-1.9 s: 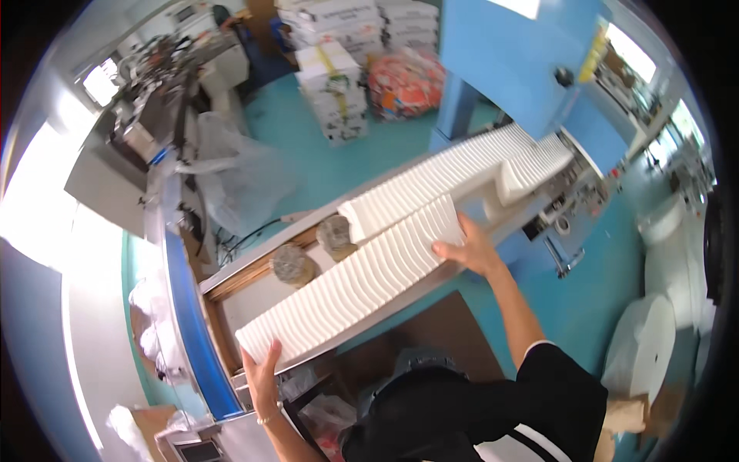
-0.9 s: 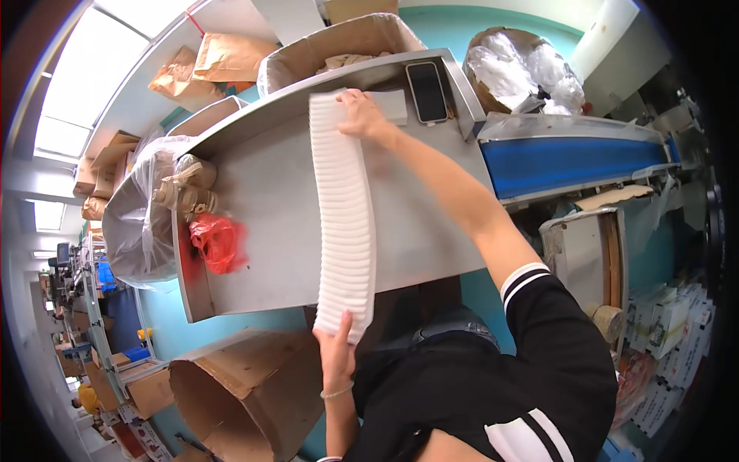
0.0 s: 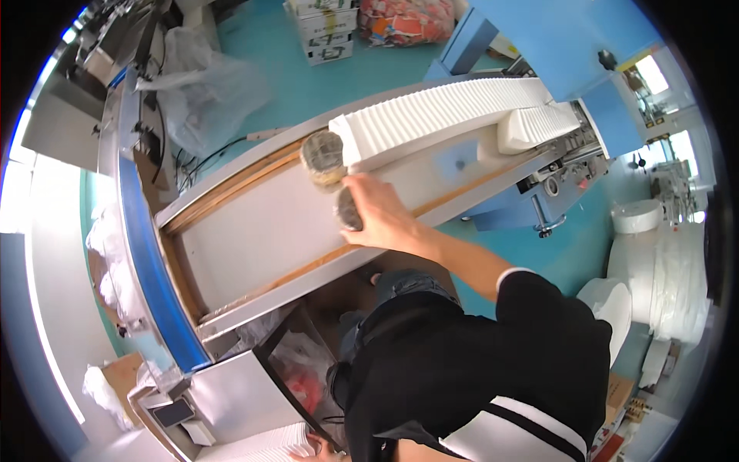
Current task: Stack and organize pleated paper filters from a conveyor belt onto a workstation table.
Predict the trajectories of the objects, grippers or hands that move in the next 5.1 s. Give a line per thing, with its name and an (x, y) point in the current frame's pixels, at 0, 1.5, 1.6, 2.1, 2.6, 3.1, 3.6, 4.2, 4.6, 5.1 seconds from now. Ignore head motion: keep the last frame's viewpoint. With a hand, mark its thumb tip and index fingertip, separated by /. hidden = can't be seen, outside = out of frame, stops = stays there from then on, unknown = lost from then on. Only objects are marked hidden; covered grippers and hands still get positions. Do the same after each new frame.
long row of white pleated paper filters: (263, 447) (263, 439) (259, 448) (262, 438) (271, 435) (276, 411) (278, 410) (260, 429) (258, 424) (269, 431)
left hand: (283, 451)/(290, 442) outside outside (221, 452)/outside outside outside outside outside outside outside
right hand: (346, 222)/(344, 179) (299, 428)/(301, 402) (298, 427)/(302, 404) (286, 415)/(289, 401) (219, 389)/(214, 365) (200, 359)/(208, 354) (200, 362)/(208, 356) (207, 379)/(212, 370) (199, 341)/(206, 340) (212, 356)/(219, 355)

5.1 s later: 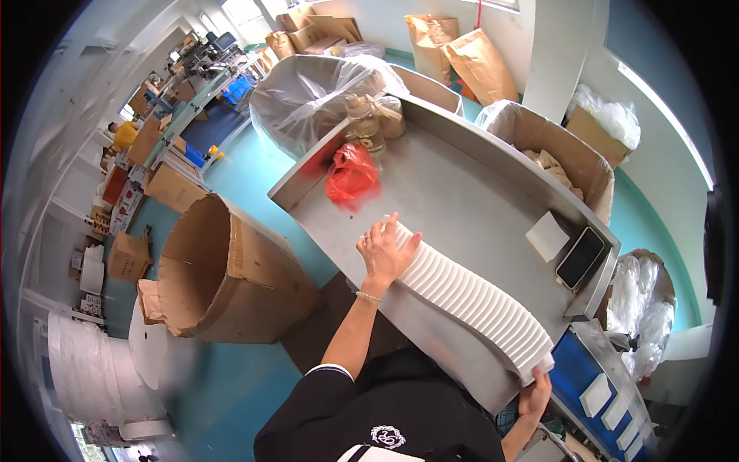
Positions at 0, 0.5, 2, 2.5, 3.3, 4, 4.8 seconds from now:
left hand: (418, 237)/(393, 215) (421, 240)/(396, 216) (420, 235)/(394, 212) (428, 241)/(402, 216) (429, 246)/(404, 216) (439, 255)/(411, 223) (446, 264)/(423, 226)
right hand: (544, 365)/(538, 357) (542, 361)/(533, 354) (531, 338)/(526, 337) (536, 343)/(530, 339) (528, 352)/(518, 347) (533, 357)/(525, 351) (531, 340)/(529, 338)

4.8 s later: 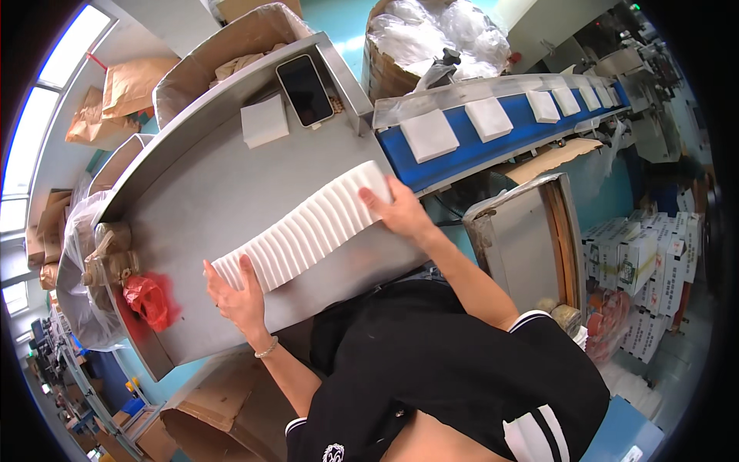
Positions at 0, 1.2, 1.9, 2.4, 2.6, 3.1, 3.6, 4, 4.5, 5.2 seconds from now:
left hand: (244, 258)/(204, 263) (250, 252)/(208, 258) (252, 253)/(210, 258) (256, 248)/(216, 248) (250, 260)/(210, 259) (261, 257)/(215, 251) (262, 259)/(212, 257) (260, 254)/(214, 252) (265, 254)/(218, 249) (274, 257)/(226, 249)
right hand: (374, 185)/(374, 182) (375, 170)/(365, 178) (384, 182)/(372, 198) (366, 193)/(370, 199) (362, 199)/(354, 208) (354, 189)/(347, 198) (372, 190)/(364, 195) (347, 190)/(344, 193) (343, 189)/(344, 187) (356, 192)/(352, 200)

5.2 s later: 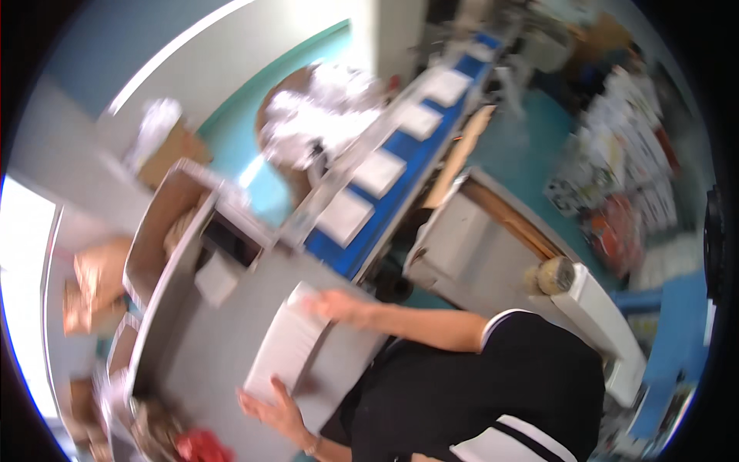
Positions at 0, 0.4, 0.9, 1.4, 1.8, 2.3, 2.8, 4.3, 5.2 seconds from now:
long row of white pleated paper filters: (285, 344) (293, 334) (297, 329) (287, 336) (291, 329) (292, 328) (292, 335) stops
left hand: (275, 378)/(238, 387) (283, 369)/(243, 380) (283, 361)/(246, 377) (284, 351)/(247, 369) (292, 348)/(253, 362) (292, 346)/(251, 364) (296, 344)/(254, 360) (303, 344)/(255, 355) (310, 341)/(261, 345)
right hand: (305, 302)/(310, 307) (317, 283)/(319, 284) (340, 267)/(337, 270) (321, 281)/(318, 291) (319, 261)/(317, 270) (330, 266)/(328, 269) (313, 282)/(310, 290) (309, 296)/(306, 307) (307, 310)/(307, 305)

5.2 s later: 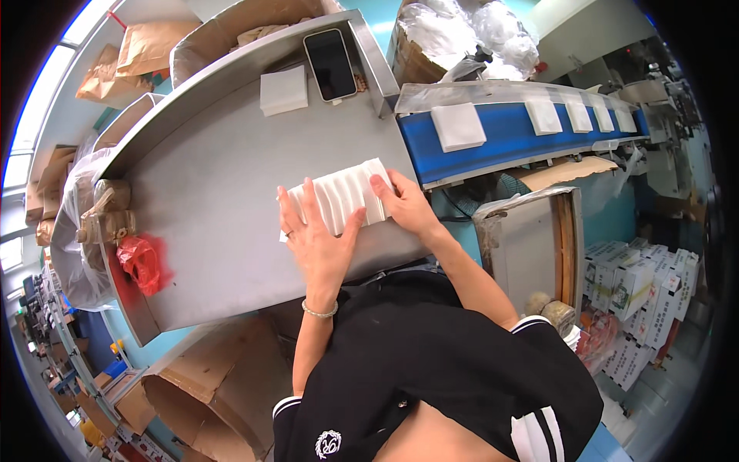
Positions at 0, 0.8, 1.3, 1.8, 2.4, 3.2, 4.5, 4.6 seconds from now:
long row of white pleated paper filters: (337, 199) (330, 200) (339, 195) (335, 194) (319, 196) (356, 193) (351, 188) (348, 191)
left hand: (356, 213)/(301, 182) (334, 210)/(272, 198) (363, 215)/(305, 185) (363, 211)/(311, 180) (349, 212)/(296, 183) (366, 212)/(329, 177) (346, 201)/(310, 186) (358, 203)/(323, 184)
right hand: (375, 180)/(371, 176) (392, 190)/(381, 190) (377, 191)/(372, 192) (397, 178)/(392, 171) (410, 156)/(395, 161) (401, 175)/(392, 174) (368, 180)/(366, 176) (371, 182)/(363, 179)

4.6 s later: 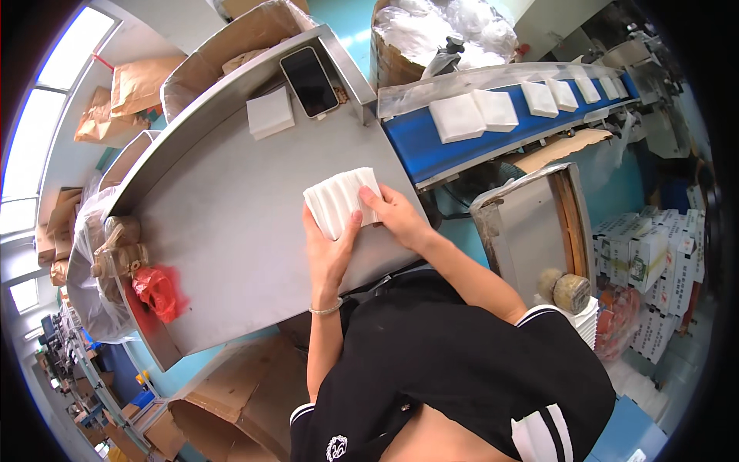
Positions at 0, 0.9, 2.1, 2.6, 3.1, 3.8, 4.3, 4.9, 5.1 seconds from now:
long row of white pleated paper filters: (585, 322) (585, 322) (585, 322) (585, 322) (585, 322) (574, 363) (584, 387) (557, 342) (555, 332)
tape-wrapped cylindrical weight: (572, 293) (572, 293) (572, 293) (572, 293) (572, 293) (566, 277) (588, 310) (588, 310) (567, 276)
left hand: (353, 211)/(319, 198) (372, 215)/(330, 195) (375, 217)/(347, 198) (382, 233)/(371, 215) (484, 269)/(482, 253) (565, 256)/(562, 236) (531, 119)/(529, 81) (648, 248)/(666, 231) (575, 257)/(569, 247)
right hand: (364, 189)/(357, 188) (381, 196)/(371, 201) (398, 179)/(390, 184) (418, 172)/(416, 171) (487, 300)/(478, 296) (575, 405)/(578, 407) (616, 435)/(618, 431) (570, 402)/(571, 401) (568, 402)/(569, 402)

